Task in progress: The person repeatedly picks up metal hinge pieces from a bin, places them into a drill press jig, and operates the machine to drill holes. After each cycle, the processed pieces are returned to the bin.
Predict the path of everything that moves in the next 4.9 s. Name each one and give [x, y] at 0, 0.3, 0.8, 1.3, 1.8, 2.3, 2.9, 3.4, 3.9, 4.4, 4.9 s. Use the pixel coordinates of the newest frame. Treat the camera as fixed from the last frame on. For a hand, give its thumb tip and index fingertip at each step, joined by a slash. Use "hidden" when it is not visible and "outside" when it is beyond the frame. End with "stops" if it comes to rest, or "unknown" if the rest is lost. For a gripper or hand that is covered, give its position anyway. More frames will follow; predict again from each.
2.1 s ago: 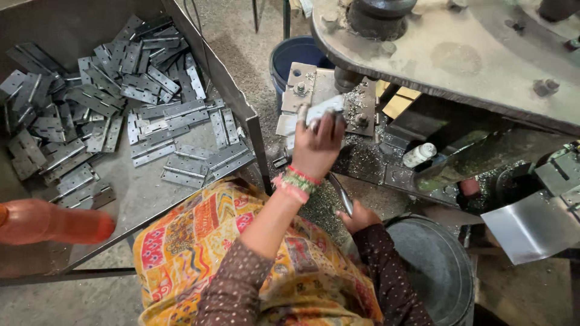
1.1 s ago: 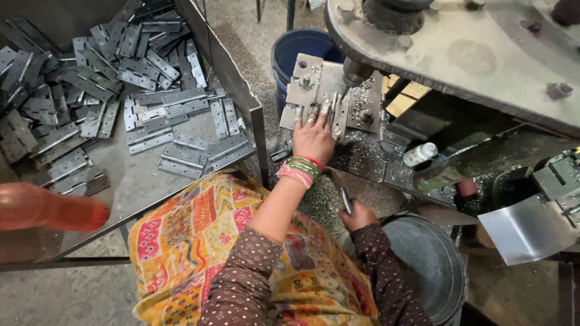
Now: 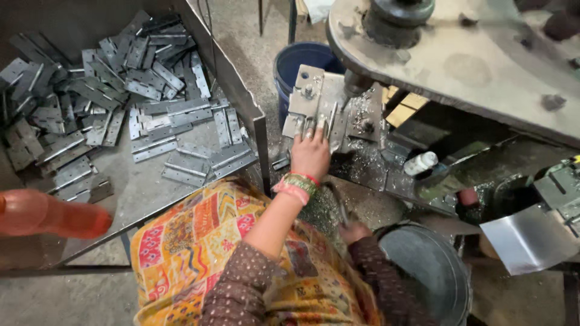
steel hinge: [332, 122] [332, 112] [337, 101] [336, 95] [336, 90] [336, 90] [336, 90] [336, 90] [336, 90] [335, 80] hidden
steel hinge: [188, 111] [188, 111] [188, 111] [188, 111] [188, 111] [188, 111] [197, 127] [326, 135] [330, 126] [330, 116] [330, 110]
bent metal lever handle: [341, 206] [336, 208] [341, 208] [346, 205] [346, 205] [380, 209] [382, 215] [349, 204] [341, 205] [344, 204] [333, 208]
left hand: [325, 144]/[323, 136] [328, 134]/[325, 125] [330, 131]/[330, 125] [327, 128]/[327, 125] [314, 138]/[315, 129] [201, 124]/[187, 97] [205, 141]/[182, 120] [331, 151]/[314, 129] [329, 142]/[323, 133] [325, 143]/[322, 132] [326, 138]/[324, 133]
right hand: [336, 220]/[346, 212] [332, 220]/[343, 214] [336, 220]/[346, 216] [339, 223]/[350, 219] [341, 222]/[350, 212] [380, 234]/[392, 231] [377, 234]/[389, 230] [344, 221]/[359, 220] [337, 220]/[349, 219] [335, 219]/[350, 214] [329, 218]/[340, 213]

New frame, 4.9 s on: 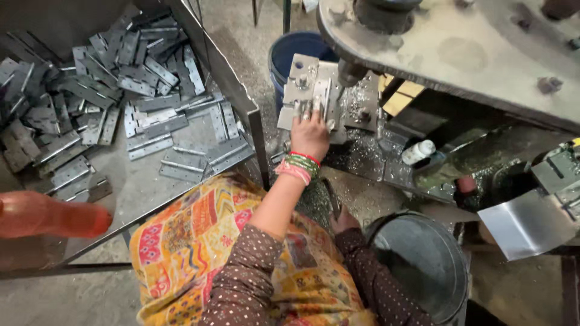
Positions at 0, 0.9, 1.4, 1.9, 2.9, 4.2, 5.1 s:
steel hinge: [326, 101] [330, 83] [329, 87] [325, 139] [327, 118] [327, 102] [331, 89]
bent metal lever handle: [333, 199] [342, 197] [343, 198] [341, 194] [337, 200] [332, 202] [345, 200]
left hand: [322, 130]/[320, 125] [323, 113]/[322, 111] [323, 122]/[323, 122] [324, 147]/[324, 141] [322, 138]/[317, 127] [323, 129]/[319, 121] [322, 121]/[321, 118]
right hand: [328, 210]/[340, 204] [337, 215]/[348, 211] [336, 214]/[349, 214] [334, 210]/[348, 211] [334, 214]/[345, 212] [328, 213]/[339, 205] [335, 215]/[348, 212]

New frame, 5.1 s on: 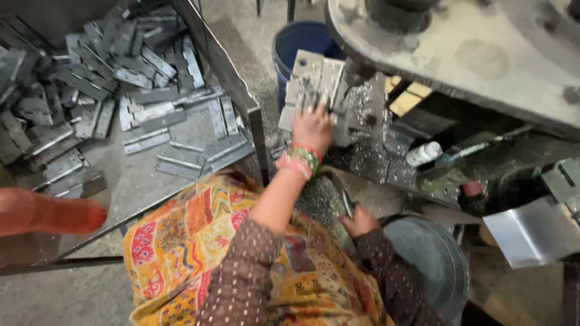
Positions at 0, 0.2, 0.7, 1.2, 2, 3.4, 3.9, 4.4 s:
steel hinge: [336, 86] [336, 77] [336, 77] [336, 77] [336, 77] [336, 70] [339, 62] hidden
steel hinge: [160, 117] [160, 117] [160, 117] [164, 119] [174, 125] [332, 113] [331, 103] [333, 96]
bent metal lever handle: [345, 199] [336, 201] [361, 194] [394, 209] [371, 209] [334, 199] [343, 197] [345, 196]
left hand: [325, 119]/[325, 116] [327, 112]/[326, 110] [269, 141]/[265, 123] [170, 121]/[134, 116] [171, 135]/[163, 127] [325, 138]/[322, 124] [325, 131]/[323, 128] [328, 130]/[326, 128]
right hand: [335, 214]/[349, 211] [332, 213]/[345, 207] [355, 213]/[368, 212] [388, 230]/[400, 224] [365, 223]/[378, 221] [331, 211]/[340, 202] [336, 212]/[349, 208] [337, 214]/[349, 210]

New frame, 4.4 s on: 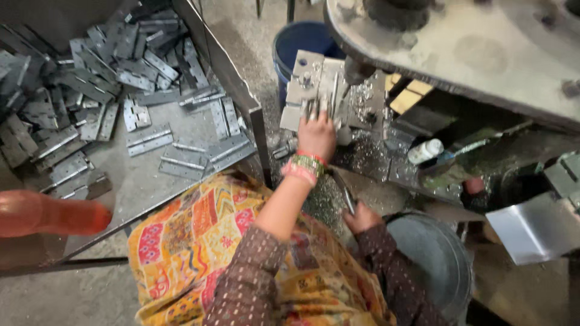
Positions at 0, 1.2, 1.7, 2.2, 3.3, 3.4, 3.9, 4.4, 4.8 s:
steel hinge: [333, 95] [334, 89] [333, 138] [320, 122] [333, 113] [332, 112] [331, 99] [335, 89] [336, 89]
bent metal lever handle: [347, 195] [345, 196] [344, 193] [343, 193] [336, 197] [335, 197] [336, 200] [344, 197] [344, 198]
left hand: [329, 129]/[327, 127] [326, 126]/[325, 125] [332, 152]/[333, 143] [321, 142]/[307, 121] [329, 130]/[325, 125] [329, 133]/[324, 125] [329, 124]/[326, 120] [331, 121]/[329, 116] [328, 126]/[327, 120]
right hand: [339, 213]/[352, 209] [340, 212]/[353, 210] [337, 209]/[351, 209] [337, 208]/[350, 211] [332, 209]/[342, 200] [330, 210]/[341, 202] [333, 209]/[346, 202] [338, 211]/[349, 205] [334, 210]/[345, 202]

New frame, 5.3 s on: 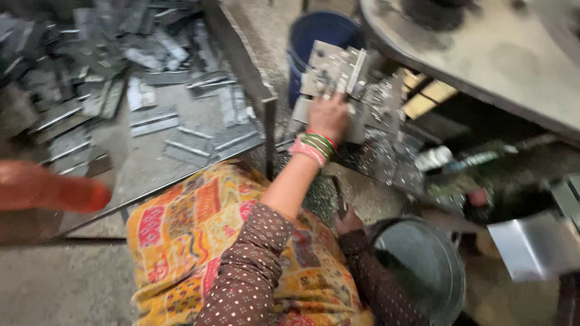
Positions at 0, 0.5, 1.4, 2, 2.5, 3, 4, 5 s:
steel hinge: [207, 57] [207, 57] [207, 57] [205, 61] [212, 78] [341, 122] [342, 118] [347, 110]
steel hinge: [210, 83] [210, 83] [217, 94] [211, 97] stops
bent metal lever handle: [340, 199] [378, 201] [396, 218] [400, 227] [370, 207] [350, 193] stops
left hand: [342, 115]/[342, 113] [221, 108]/[203, 90] [216, 116]/[215, 102] [212, 71]/[197, 66] [207, 103]/[202, 97] [339, 154]/[347, 125] [334, 150]/[344, 122] [340, 135]/[337, 131]
right hand: [332, 207]/[344, 201] [373, 219]/[386, 219] [388, 236]/[399, 237] [393, 245]/[401, 243] [366, 223]/[379, 224] [344, 211]/[354, 212] [341, 206]/[355, 205] [344, 203]/[359, 205]

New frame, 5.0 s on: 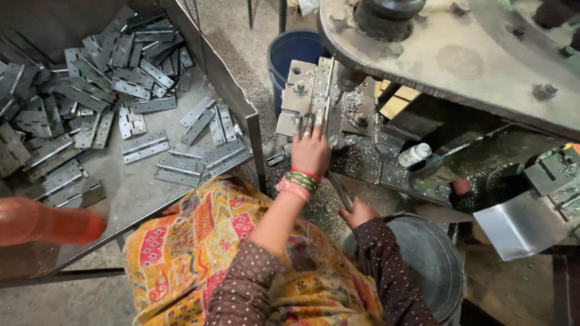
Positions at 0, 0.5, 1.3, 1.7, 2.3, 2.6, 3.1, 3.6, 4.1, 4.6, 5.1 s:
steel hinge: [326, 118] [326, 115] [327, 108] [325, 104] [329, 96] [328, 88] [327, 89] [325, 144] [312, 125] [326, 121] [324, 114]
bent metal lever handle: [343, 195] [331, 203] [343, 194] [331, 202] [330, 204] [340, 200] [339, 201] [338, 197] [339, 195] [340, 196] [340, 202]
left hand: [324, 142]/[321, 139] [321, 142]/[318, 138] [322, 133]/[321, 132] [322, 133]/[321, 132] [326, 124]/[324, 126] [322, 118]/[320, 119] [320, 121]/[319, 122] [324, 152]/[325, 144] [319, 135]/[295, 122] [325, 140]/[320, 133] [320, 140]/[318, 135]
right hand: [337, 208]/[352, 208] [327, 215]/[337, 208] [336, 211]/[347, 207] [325, 211]/[336, 207] [324, 214]/[338, 204] [333, 217]/[346, 214] [332, 217]/[344, 217] [331, 213]/[345, 212] stops

